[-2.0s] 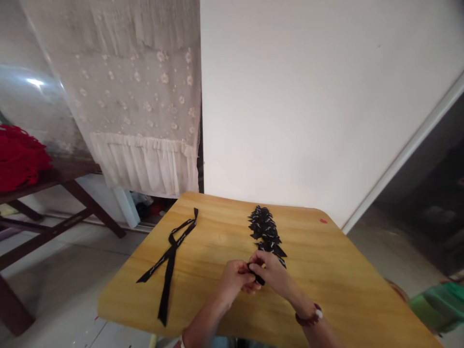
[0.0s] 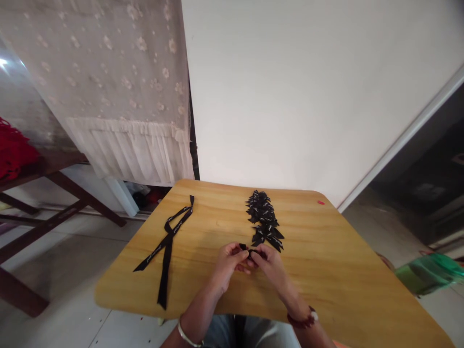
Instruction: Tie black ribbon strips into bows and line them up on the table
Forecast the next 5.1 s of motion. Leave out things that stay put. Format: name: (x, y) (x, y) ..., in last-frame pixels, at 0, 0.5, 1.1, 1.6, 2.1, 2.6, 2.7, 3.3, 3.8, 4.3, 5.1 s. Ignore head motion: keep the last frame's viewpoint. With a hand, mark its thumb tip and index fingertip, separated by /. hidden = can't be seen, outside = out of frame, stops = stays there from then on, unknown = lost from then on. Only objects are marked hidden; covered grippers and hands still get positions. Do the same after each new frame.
left hand: (250, 251)/(249, 250) (243, 240)/(245, 248) (247, 252)/(243, 245) (242, 247)/(242, 255) (249, 255)/(247, 260) (250, 253)/(247, 260) (250, 253)/(246, 260) (245, 250)/(243, 254) (247, 255)/(243, 246) (248, 254)/(243, 256) (251, 252)/(247, 250)
right hand: (252, 251)/(254, 260) (252, 251)/(254, 259) (261, 240)/(255, 249) (249, 254)/(251, 259) (247, 254)/(250, 259) (250, 257)/(255, 260) (250, 257)/(255, 260) (250, 254)/(254, 258) (244, 247)/(246, 252) (249, 251)/(250, 256) (248, 246)/(248, 251)

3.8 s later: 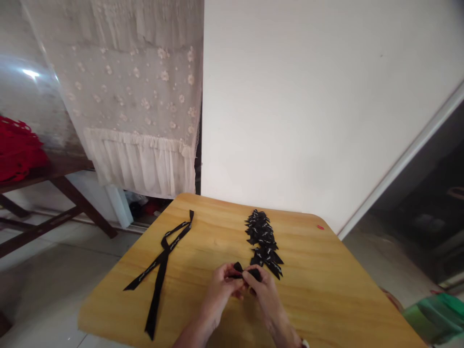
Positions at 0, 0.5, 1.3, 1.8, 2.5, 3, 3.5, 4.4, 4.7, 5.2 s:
black ribbon bow: (244, 273) (245, 277) (246, 271) (242, 270) (240, 274) (243, 279) (246, 277) (240, 235) (247, 237) (249, 242)
left hand: (246, 280)/(242, 270) (247, 280)/(242, 281) (250, 277)/(246, 275) (242, 271)/(238, 270) (243, 272)/(236, 273) (245, 277)/(240, 279) (249, 275)/(243, 280) (240, 234)/(236, 237) (247, 239)/(243, 236) (252, 244)/(246, 237)
right hand: (243, 271)/(244, 277) (248, 276)/(249, 282) (247, 271)/(247, 276) (254, 273)/(249, 284) (244, 290)/(242, 297) (248, 278)/(250, 286) (250, 275)/(252, 285) (261, 229)/(254, 235) (260, 232)/(254, 237) (250, 240)/(251, 244)

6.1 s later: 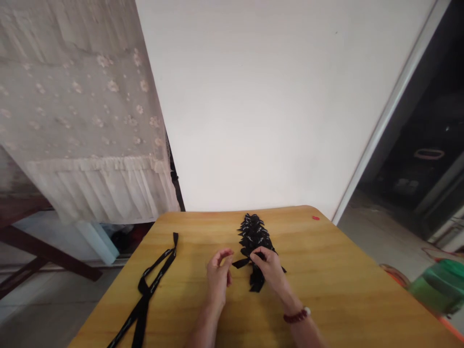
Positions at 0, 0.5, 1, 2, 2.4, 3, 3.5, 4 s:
black ribbon bow: (248, 260) (243, 260) (242, 261) (234, 257) (233, 258) (244, 263) (246, 269) (240, 261)
left hand: (235, 256)/(233, 253) (243, 261)/(242, 261) (245, 265)/(244, 261) (234, 256)/(231, 260) (233, 256)/(230, 258) (250, 266)/(249, 269) (253, 271)/(249, 274) (242, 262)/(240, 261)
right hand: (249, 253)/(251, 259) (245, 258)/(246, 262) (243, 258)/(245, 262) (239, 264)/(246, 271) (239, 269)/(241, 275) (242, 264)/(245, 263) (244, 262)/(245, 268) (245, 258)/(248, 268)

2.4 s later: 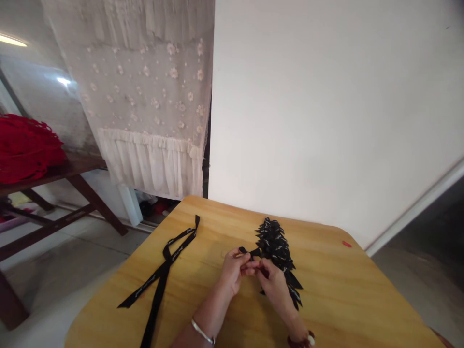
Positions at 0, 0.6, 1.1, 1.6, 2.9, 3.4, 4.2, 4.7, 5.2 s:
black ribbon bow: (251, 254) (261, 262) (263, 269) (258, 260) stops
left hand: (252, 253)/(247, 254) (268, 267)/(265, 269) (270, 273)/(265, 275) (260, 261)/(258, 259) (261, 263)/(259, 260) (261, 261)/(260, 262) (255, 258)/(254, 253) (262, 265)/(260, 261) (261, 262)/(257, 264)
right hand: (255, 267)/(256, 272) (260, 262)/(262, 263) (262, 261)/(262, 267) (264, 258)/(265, 269) (271, 254)/(268, 264) (264, 259)/(263, 264) (267, 258)/(267, 261) (264, 260)/(263, 263) (264, 259)/(262, 264)

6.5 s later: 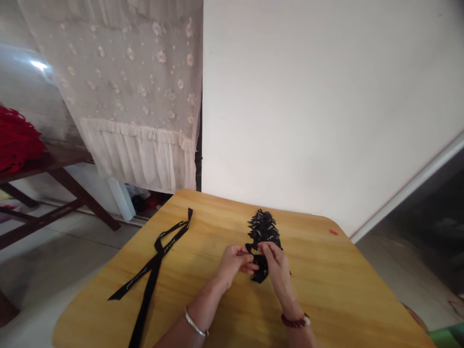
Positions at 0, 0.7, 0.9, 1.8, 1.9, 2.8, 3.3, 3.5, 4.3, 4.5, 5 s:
black ribbon bow: (253, 249) (257, 259) (254, 253) (255, 250) (254, 251) (253, 248) (250, 248) (250, 250) (246, 247) stops
left hand: (256, 256)/(250, 256) (260, 266)/(257, 266) (255, 255)/(252, 253) (245, 241)/(247, 245) (244, 241)/(247, 246) (247, 247)/(246, 242) (250, 250)/(247, 251) (251, 250)/(247, 252) (246, 246)/(243, 249) stops
right hand: (264, 244)/(259, 248) (256, 248)/(257, 257) (269, 242)/(260, 246) (260, 247)/(259, 252) (261, 246)/(260, 252) (257, 247)/(256, 252) (259, 245)/(259, 257) (256, 247)/(258, 257) (254, 248)/(255, 261) (251, 252)/(255, 261) (251, 256)/(251, 262)

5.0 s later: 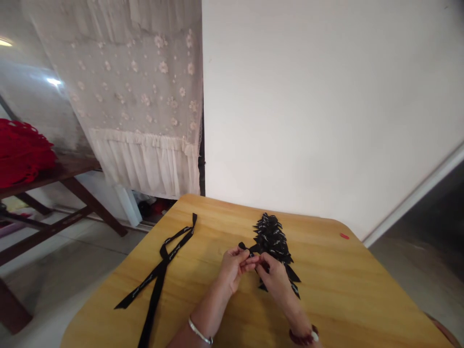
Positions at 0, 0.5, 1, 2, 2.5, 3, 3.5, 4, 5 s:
black ribbon bow: (249, 251) (251, 248) (260, 262) (256, 257) (254, 260) (251, 260) (260, 256) (262, 256) (257, 256)
left hand: (251, 249)/(247, 252) (252, 249)/(247, 251) (266, 270)/(265, 271) (260, 259)/(257, 258) (254, 249)/(255, 256) (251, 248)/(250, 255) (259, 259)/(255, 259) (260, 258)/(258, 263) (259, 258)/(256, 259)
right hand: (257, 262)/(257, 268) (265, 251)/(262, 260) (263, 255)/(261, 261) (261, 254)/(262, 263) (259, 256)/(260, 265) (257, 258)/(259, 268) (269, 249)/(267, 261) (264, 254)/(268, 263) (259, 254)/(262, 264)

